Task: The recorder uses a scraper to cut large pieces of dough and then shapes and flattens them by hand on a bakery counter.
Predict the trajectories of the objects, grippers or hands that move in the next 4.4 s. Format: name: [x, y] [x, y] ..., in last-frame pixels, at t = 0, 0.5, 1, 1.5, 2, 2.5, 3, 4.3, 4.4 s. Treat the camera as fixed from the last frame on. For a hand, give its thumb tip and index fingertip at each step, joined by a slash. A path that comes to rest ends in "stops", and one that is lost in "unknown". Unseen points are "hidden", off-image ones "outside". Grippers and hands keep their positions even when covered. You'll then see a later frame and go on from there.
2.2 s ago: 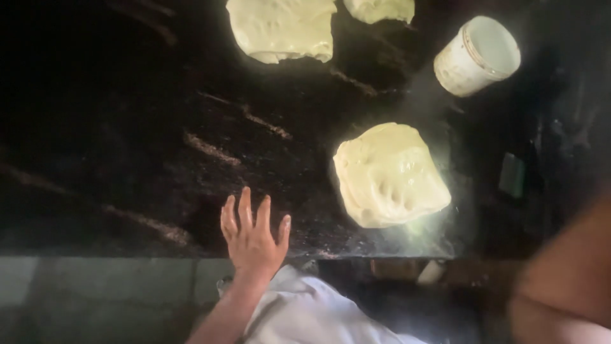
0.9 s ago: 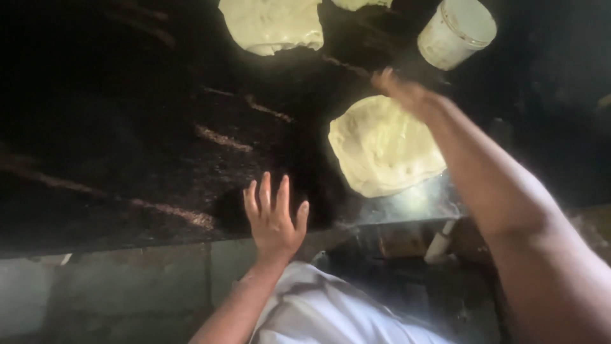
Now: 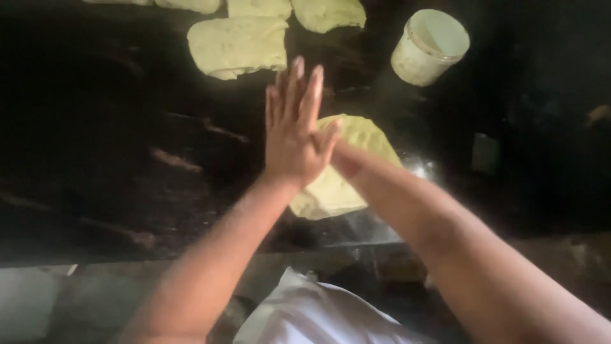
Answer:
pale yellow slab of dough: [342, 167] [356, 171] [355, 174] [351, 172] [354, 178] [348, 183] [345, 183] [354, 179] [351, 182]
left hand: [339, 121]/[314, 71] [415, 74]/[395, 33] [357, 167]/[345, 139] [363, 206]/[360, 176] [374, 262]/[364, 223] [355, 243]/[345, 218] [282, 243]/[267, 222] [320, 196]/[290, 170] [309, 216]/[276, 197]
right hand: [293, 130]/[296, 97] [348, 116]/[342, 90] [359, 143]/[347, 124] [364, 189]/[352, 161] [387, 255]/[371, 219] [367, 194]/[355, 175] [304, 162]/[289, 146] [382, 142]/[374, 125] [408, 170]/[404, 149]

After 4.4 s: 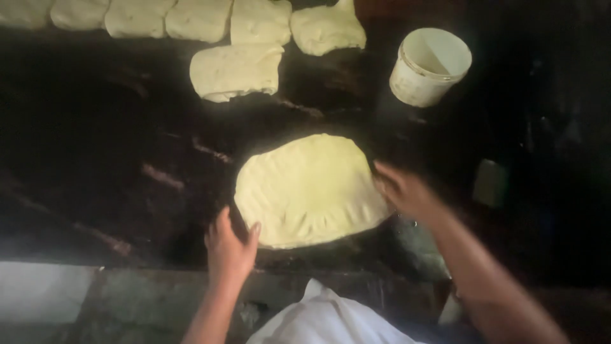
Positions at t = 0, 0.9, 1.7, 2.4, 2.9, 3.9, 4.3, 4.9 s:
pale yellow slab of dough: [311, 192] [329, 154] [324, 166] [328, 165] [329, 172] [325, 159] [324, 158] [326, 164]
left hand: [260, 223]/[228, 202] [267, 143]/[250, 113] [269, 183]/[256, 175] [270, 187]/[259, 181] [289, 136]/[276, 126] [324, 138]/[318, 110] [319, 170]/[314, 140] [315, 215]/[321, 185]
right hand: [378, 184]/[377, 162] [395, 147]/[413, 122] [377, 194]/[380, 193] [390, 183]/[403, 170] [382, 136]/[386, 140] [344, 126]/[357, 100] [350, 162]/[356, 131] [339, 206]/[336, 180]

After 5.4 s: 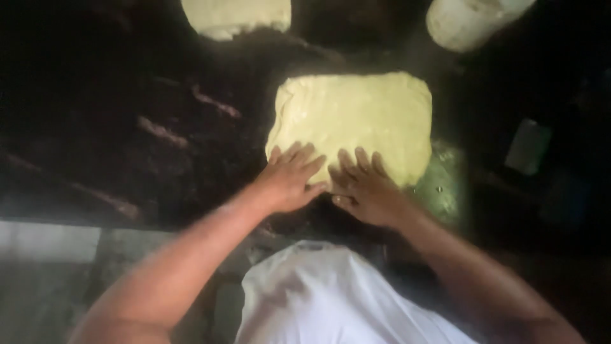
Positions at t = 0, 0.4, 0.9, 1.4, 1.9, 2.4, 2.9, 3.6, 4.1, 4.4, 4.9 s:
pale yellow slab of dough: [351, 130] [356, 124] [344, 131] [344, 125] [342, 124] [330, 122] [346, 119] [336, 111] [323, 120] [329, 119] [333, 125]
left hand: [324, 185]/[321, 156] [303, 96]/[280, 77] [302, 82]/[300, 68] [294, 85]/[283, 69] [268, 76]/[266, 60] [239, 87]/[228, 71] [301, 146]/[282, 119] [267, 140]/[258, 122] [254, 152]/[244, 126] [239, 113]/[233, 91] [292, 92]/[295, 68]
right hand: [338, 198]/[334, 167] [324, 153]/[331, 119] [376, 79]/[397, 53] [367, 50]/[370, 39] [291, 60]/[311, 30] [270, 61]/[279, 40] [382, 114]/[399, 85] [329, 115]/[348, 87] [282, 117]/[294, 89] [257, 129]/[272, 96] [363, 90]/[386, 62]

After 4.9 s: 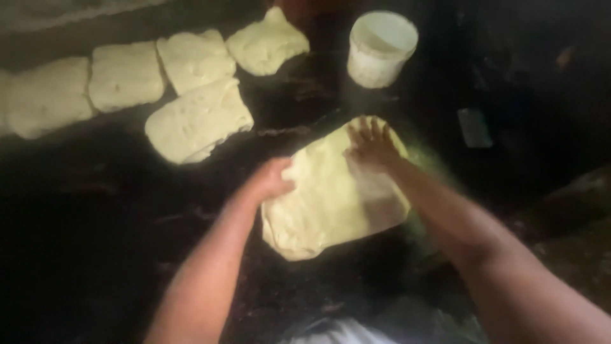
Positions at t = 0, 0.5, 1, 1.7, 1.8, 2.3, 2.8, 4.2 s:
pale yellow slab of dough: [334, 189] [332, 191] [339, 193] [333, 191] [330, 185] [336, 183] [320, 198] [326, 191]
left hand: [289, 180]/[281, 160] [258, 184]/[246, 176] [256, 197]/[242, 182] [178, 281]/[167, 264] [182, 275]/[174, 258] [166, 297]/[161, 282] [195, 285]/[190, 269] [281, 256]/[271, 238]
right hand: [344, 152]/[349, 124] [361, 89]/[362, 76] [310, 133]/[313, 107] [249, 169]/[245, 142] [242, 186]/[238, 161] [346, 186]/[348, 162] [280, 248]/[275, 217] [318, 152]/[315, 136]

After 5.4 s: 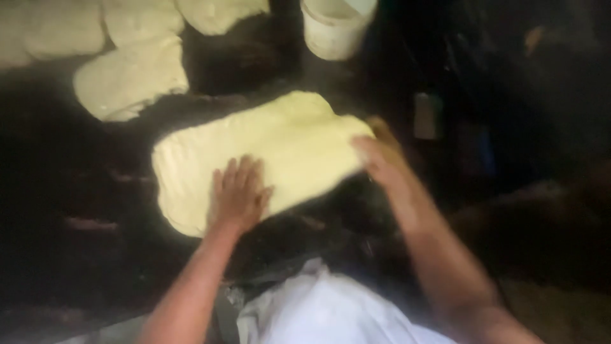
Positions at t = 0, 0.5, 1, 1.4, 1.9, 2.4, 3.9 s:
left hand: [270, 188]/[256, 159] [298, 173]/[285, 146] [311, 178]/[301, 146] [311, 168]/[302, 139] [312, 171]/[304, 139] [342, 181]/[338, 148] [359, 163]/[363, 131]
right hand: [355, 154]/[350, 135] [335, 114]/[348, 102] [331, 97]/[334, 90] [342, 119]/[361, 119] [357, 126]/[365, 117] [318, 105]/[332, 98] [409, 165]/[407, 162]

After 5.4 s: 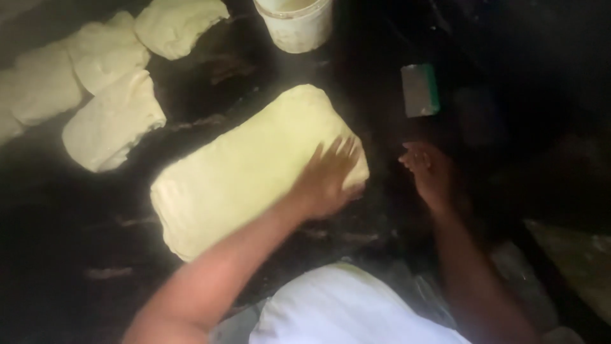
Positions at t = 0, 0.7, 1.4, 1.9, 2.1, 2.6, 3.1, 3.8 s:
pale yellow slab of dough: [261, 172] [262, 179] [264, 182] [260, 182] [264, 180] [259, 184] [217, 210] [202, 218]
left hand: [364, 189]/[360, 152] [305, 186]/[299, 166] [246, 161]/[226, 138] [206, 187]/[190, 162] [194, 178]/[186, 159] [210, 240]/[206, 214] [202, 310]/[199, 274] [146, 300]/[133, 277]
right hand: [412, 155]/[408, 147] [411, 150]/[407, 147] [375, 145]/[372, 138] [276, 139]/[265, 106] [247, 121]/[246, 95] [258, 175]/[249, 154] [228, 283]/[210, 261] [138, 195]/[142, 185]

